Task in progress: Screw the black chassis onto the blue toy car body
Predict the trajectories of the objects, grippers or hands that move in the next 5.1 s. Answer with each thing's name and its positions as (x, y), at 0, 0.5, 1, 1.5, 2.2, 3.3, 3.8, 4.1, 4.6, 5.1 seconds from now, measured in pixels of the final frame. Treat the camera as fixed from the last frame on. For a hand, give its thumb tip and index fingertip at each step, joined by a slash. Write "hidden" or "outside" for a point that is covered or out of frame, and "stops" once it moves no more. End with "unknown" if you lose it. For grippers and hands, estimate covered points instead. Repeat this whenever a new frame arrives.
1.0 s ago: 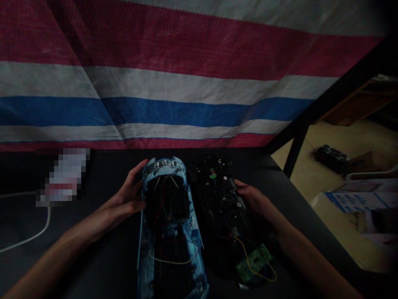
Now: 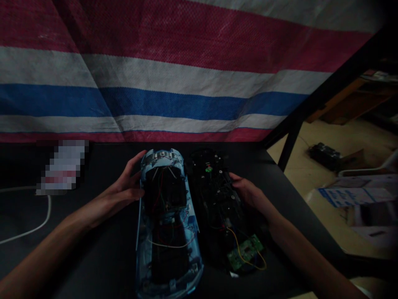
black toy car chassis: (221, 208) (224, 211) (224, 211) (224, 210) (223, 209) (220, 212) (218, 207) (228, 207) (248, 198) (221, 207)
right hand: (231, 185)/(219, 176) (231, 186)/(220, 181) (232, 187)/(220, 180) (231, 186)/(220, 179) (231, 186)/(220, 179) (230, 185)/(220, 176) (227, 181)/(217, 177) (237, 200)/(232, 184) (264, 177)/(234, 175) unknown

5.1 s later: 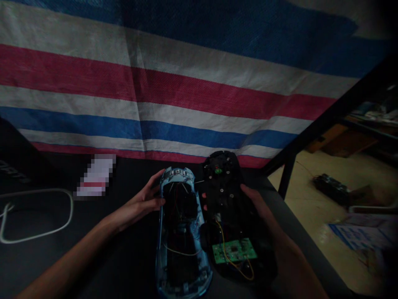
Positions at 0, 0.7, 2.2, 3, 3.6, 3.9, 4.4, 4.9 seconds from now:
black toy car chassis: (230, 222) (186, 230) (181, 222) stops
blue toy car body: (180, 228) (164, 229) (159, 219) stops

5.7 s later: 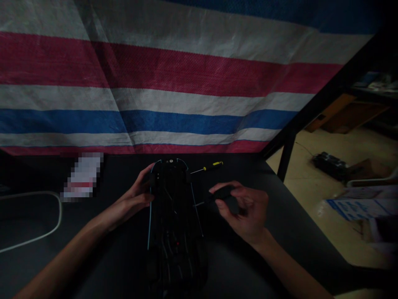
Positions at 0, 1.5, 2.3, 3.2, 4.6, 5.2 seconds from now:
black toy car chassis: (175, 218) (169, 202) (171, 204) (168, 201) stops
blue toy car body: (150, 218) (147, 203) (148, 204) (145, 201) stops
black-handled screwdriver: (220, 195) (191, 167) (193, 167) (194, 166) (189, 176) (193, 166)
left hand: (153, 196)/(156, 165) (150, 180)/(147, 158) (150, 182)/(149, 159) (147, 179)/(144, 158) stops
right hand: (216, 203)/(231, 197) (188, 169)/(179, 163) (185, 165)/(180, 163) (188, 165)/(186, 165) (183, 174)/(174, 171) (185, 164)/(181, 163)

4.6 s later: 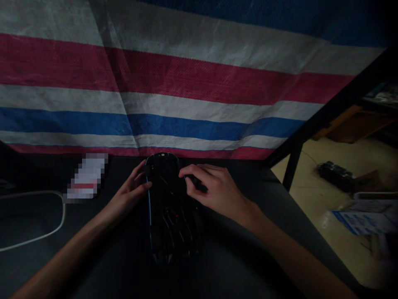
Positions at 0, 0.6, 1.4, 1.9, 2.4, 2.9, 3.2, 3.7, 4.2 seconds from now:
black-handled screwdriver: (195, 183) (200, 173) (202, 171) (204, 173) (208, 171) (241, 194) (240, 192) stops
right hand: (189, 180)/(179, 177) (191, 170)/(186, 168) (196, 171)/(191, 164) (189, 172)/(193, 177) (200, 167)/(197, 174) (234, 193)/(231, 193) (234, 193)/(228, 191) (232, 195)/(226, 192) (231, 196)/(227, 193)

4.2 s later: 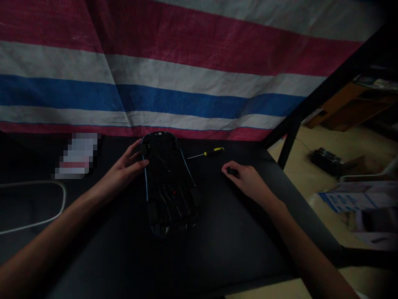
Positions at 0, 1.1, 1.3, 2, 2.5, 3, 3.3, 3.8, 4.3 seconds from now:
black toy car chassis: (169, 181) (166, 184) (167, 185) (166, 187) (167, 188) (168, 191) (169, 191) (168, 191) (168, 195)
black-handled screwdriver: (232, 172) (210, 168) (177, 170) (156, 152) (152, 146) (147, 152) (145, 151) (140, 153) (141, 156)
right hand: (226, 174)/(222, 173) (202, 165)/(200, 166) (169, 169)/(168, 169) (145, 157)/(144, 156) (136, 148)/(135, 148) (136, 154)/(137, 155) (133, 150)/(136, 151) (127, 155)/(125, 151) (129, 157)/(132, 158)

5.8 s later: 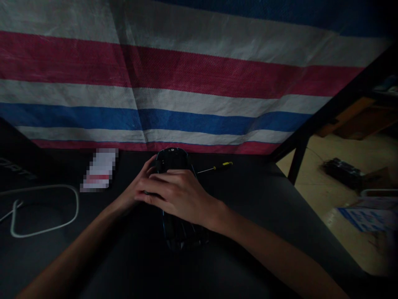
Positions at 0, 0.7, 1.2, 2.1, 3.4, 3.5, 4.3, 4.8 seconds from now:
black toy car chassis: (183, 222) (182, 203) (182, 206) (180, 203) (180, 211) (180, 211) (180, 213) (183, 205)
blue toy car body: (163, 213) (163, 199) stops
black-handled screwdriver: (155, 191) (169, 168) (164, 173) (166, 167) (163, 173) (163, 173) (167, 176) (171, 161)
left hand: (158, 182)/(159, 158) (163, 176)/(159, 155) stops
right hand: (140, 198)/(137, 193) (161, 177)/(164, 169) (161, 176)/(153, 172) (158, 168)/(159, 168) (156, 171)/(161, 173) (154, 172)/(159, 176) (161, 182)/(162, 174) (162, 162)/(162, 157)

